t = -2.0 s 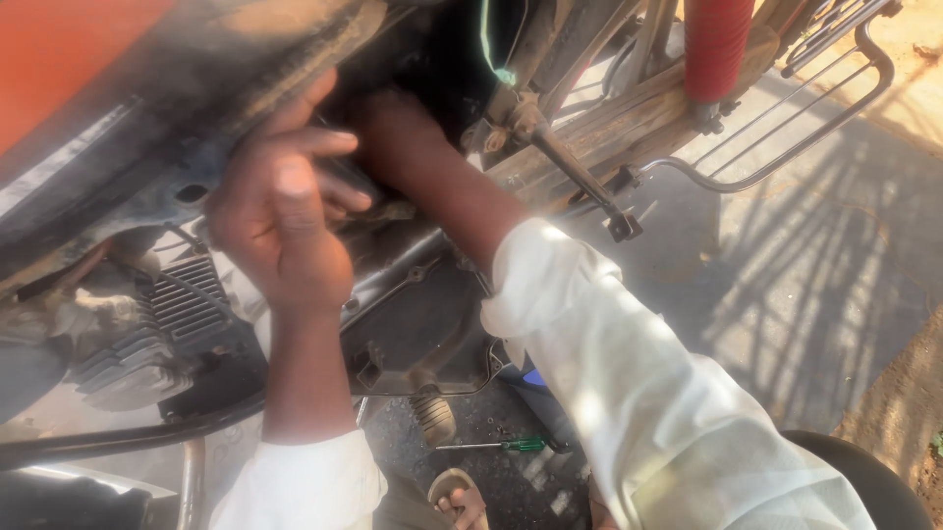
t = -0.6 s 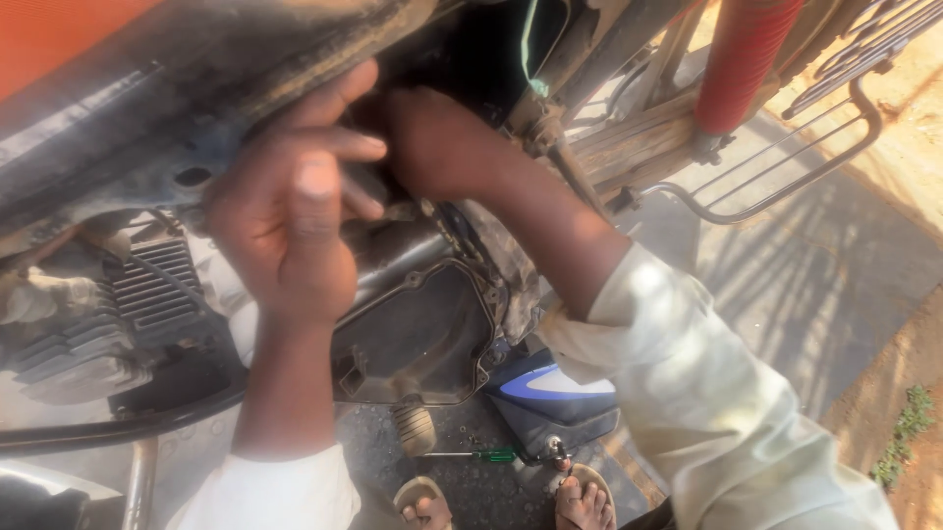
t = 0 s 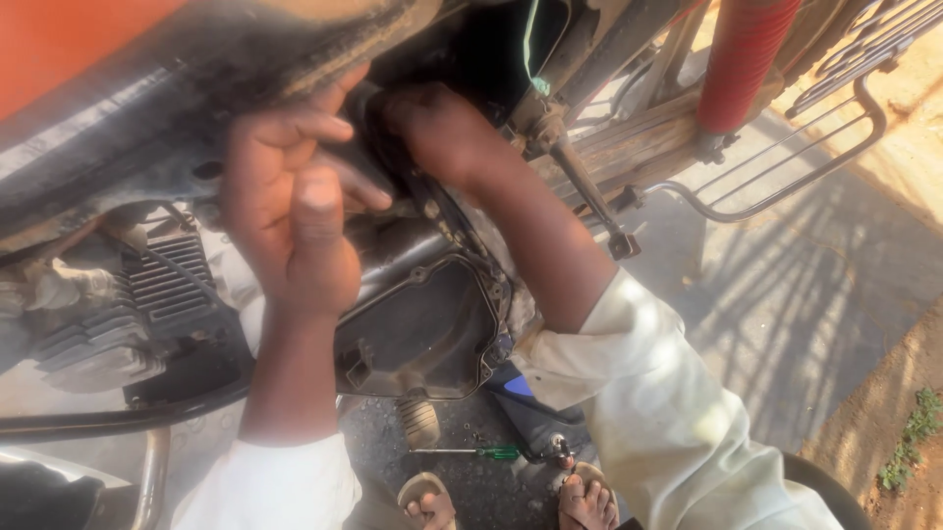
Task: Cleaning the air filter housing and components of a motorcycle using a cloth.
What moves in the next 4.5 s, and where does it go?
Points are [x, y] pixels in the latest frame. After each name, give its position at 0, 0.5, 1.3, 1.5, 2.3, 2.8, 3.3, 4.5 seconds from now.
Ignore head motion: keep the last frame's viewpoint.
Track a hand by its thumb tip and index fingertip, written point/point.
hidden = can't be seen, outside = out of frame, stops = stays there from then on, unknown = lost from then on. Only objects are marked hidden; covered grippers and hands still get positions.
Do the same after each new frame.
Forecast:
dark patterned cleaning cloth: [466, 236] [474, 237] [477, 224] [470, 229] [474, 223] [466, 216] [479, 235] [484, 190]
left hand: [311, 181]/[325, 134] [292, 187]/[344, 173] [284, 192]/[331, 181] [292, 190]/[340, 175] [303, 179]/[342, 180] [285, 178]/[327, 179] [279, 178]/[320, 167] [296, 181]/[324, 183]
right hand: [385, 116]/[372, 133] [442, 91]/[450, 69] [431, 108]/[438, 78] [438, 136]/[453, 84] [441, 99]/[463, 81] [365, 44]/[383, 14] [412, 77]/[433, 60] [548, 32]/[516, 47]

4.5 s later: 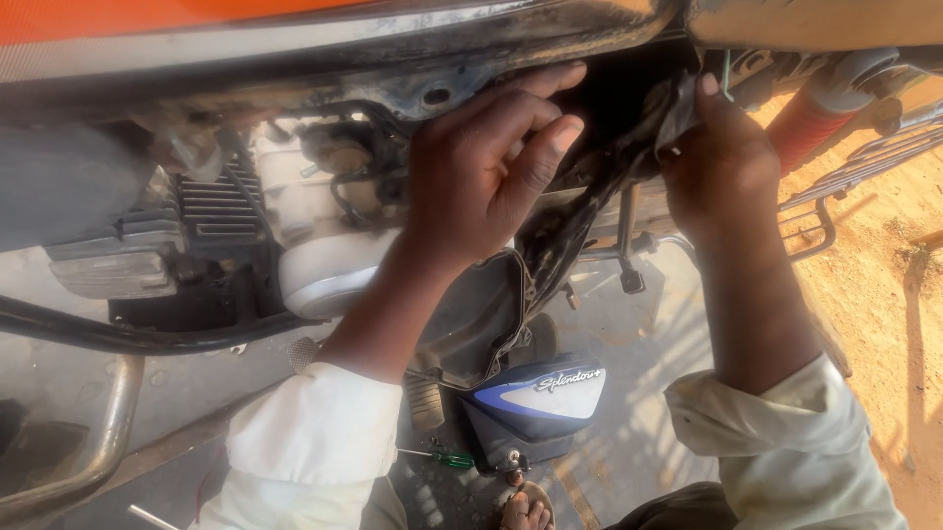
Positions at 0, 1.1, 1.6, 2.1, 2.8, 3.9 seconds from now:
dark patterned cleaning cloth: [597, 199] [586, 237] [577, 247] [572, 222] [574, 220] [564, 232]
left hand: [572, 127]/[554, 139] [589, 119]/[566, 132] [594, 124]/[563, 137] [598, 115]/[568, 131] [591, 127]/[575, 126] [625, 132]/[597, 125]
right hand: [720, 94]/[685, 95] [533, 164]/[556, 88] [573, 141]/[597, 96] [579, 104]/[607, 53] [556, 97]/[581, 40] [512, 136]/[505, 122]

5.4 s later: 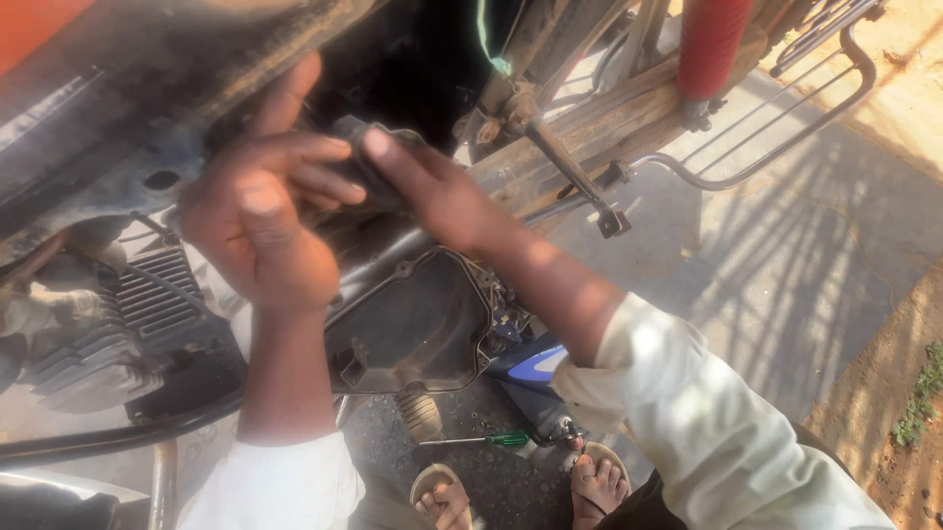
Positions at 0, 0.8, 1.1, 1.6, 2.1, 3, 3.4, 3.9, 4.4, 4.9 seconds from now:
dark patterned cleaning cloth: [386, 180] [357, 117] [382, 147] [357, 124] [365, 130] [388, 191] [436, 227] [444, 216] [444, 212] [440, 208]
left hand: [251, 202]/[332, 157] [280, 202]/[356, 146] [276, 202]/[355, 149] [268, 228]/[266, 82] [266, 225]/[279, 76] [277, 208]/[319, 92] [286, 202]/[319, 86] [285, 203]/[325, 87] [290, 207]/[336, 94] [296, 203]/[335, 93]
right hand: [376, 138]/[360, 149] [361, 145]/[330, 104] [378, 185]/[368, 203] [383, 159]/[323, 149] [372, 163]/[342, 156] [357, 130]/[350, 131] [389, 156]/[322, 107] [396, 174]/[331, 142] [390, 132]/[354, 105] [363, 142]/[323, 115]

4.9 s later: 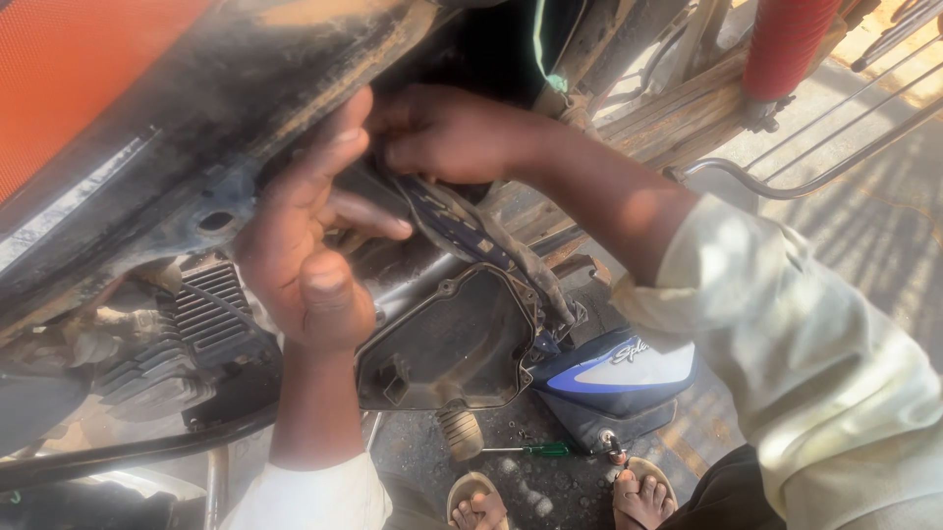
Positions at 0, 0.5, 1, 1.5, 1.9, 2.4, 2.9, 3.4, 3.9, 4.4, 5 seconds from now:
dark patterned cleaning cloth: [469, 228] [494, 197] [510, 205] [507, 252] [458, 231] [469, 254] [452, 251] [586, 281] [538, 254] [493, 250] [469, 250]
left hand: [310, 272]/[353, 134] [284, 290]/[339, 150] [291, 289]/[345, 146] [314, 281]/[348, 152] [306, 293]/[335, 173] [329, 295]/[341, 174] [310, 293]/[339, 175] [286, 311]/[333, 164] [293, 303]/[338, 173] [305, 306]/[350, 164] [283, 305]/[318, 163]
right hand: [388, 164]/[348, 137] [528, 126]/[454, 135] [503, 166]/[458, 131] [432, 182]/[379, 139] [394, 149]/[392, 132] [361, 177]/[341, 157] [399, 169]/[371, 160] [644, 211]/[591, 221] [614, 216]/[500, 149] [390, 139]/[387, 112] [372, 173]/[355, 148]

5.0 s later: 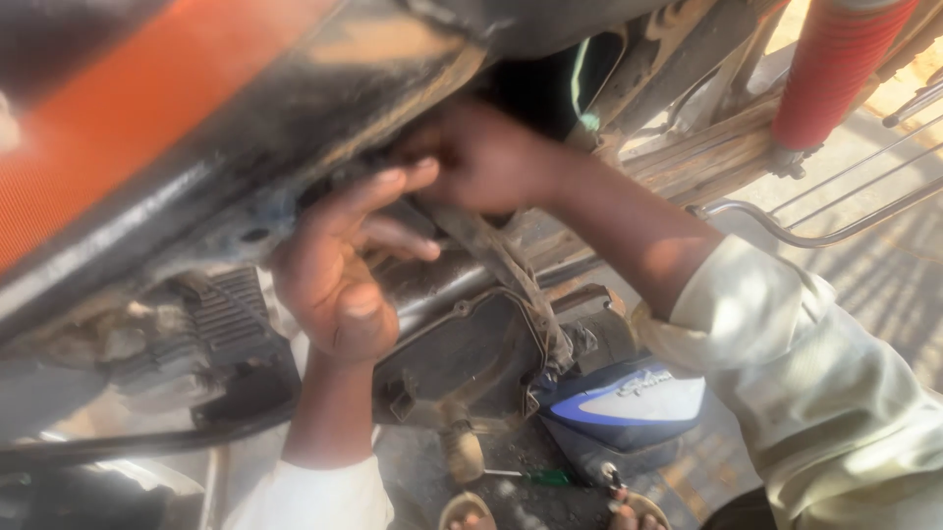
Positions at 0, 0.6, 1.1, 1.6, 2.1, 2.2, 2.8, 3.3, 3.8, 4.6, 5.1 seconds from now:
dark patterned cleaning cloth: [494, 258] [470, 231] [500, 260] [497, 250] [493, 251] [508, 266] [524, 270] [517, 261] [512, 263] [522, 261] [610, 309]
left hand: [349, 284]/[383, 157] [345, 304]/[386, 173] [366, 305]/[390, 169] [374, 305]/[395, 169] [367, 299]/[387, 164] [370, 298]/[388, 164] [363, 338]/[397, 196] [362, 328]/[399, 188] [365, 315]/[383, 186] [398, 331]/[385, 198] [385, 330]/[385, 197]
right hand: [411, 174]/[396, 148] [425, 121]/[408, 96] [412, 115]/[412, 93] [390, 115]/[378, 91] [408, 134]/[391, 124] [416, 140]/[398, 120] [455, 215]/[409, 179] [446, 225]/[407, 187] [400, 142]/[405, 128] [439, 233]/[408, 220] [624, 265]/[516, 184]

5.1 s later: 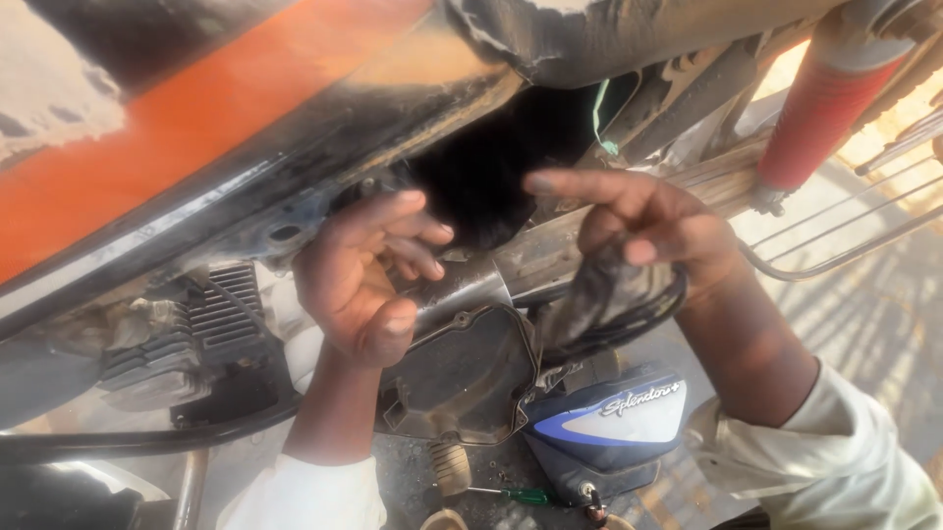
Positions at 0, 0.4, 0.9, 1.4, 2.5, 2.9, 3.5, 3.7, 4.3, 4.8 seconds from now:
dark patterned cleaning cloth: [607, 302] [607, 300] [563, 262] [520, 269] [531, 287] [595, 276] [523, 286] [508, 281] [510, 266] [508, 269]
left hand: [401, 311]/[401, 194] [508, 270]/[484, 187] [486, 203]/[492, 204] [504, 202]/[472, 158] [453, 200]/[442, 196] [517, 229]/[509, 221] [93, 496]/[231, 419] [137, 369]/[236, 353] [180, 275]/[190, 272] [148, 288]/[152, 274]
right hand: [620, 260]/[519, 187] [646, 251]/[542, 174] [587, 232]/[532, 145] [521, 280]/[507, 154] [562, 263]/[560, 246] [566, 258]/[543, 171] [448, 236]/[410, 199] [411, 179]/[392, 167] [453, 206]/[430, 193] [472, 221]/[470, 203]

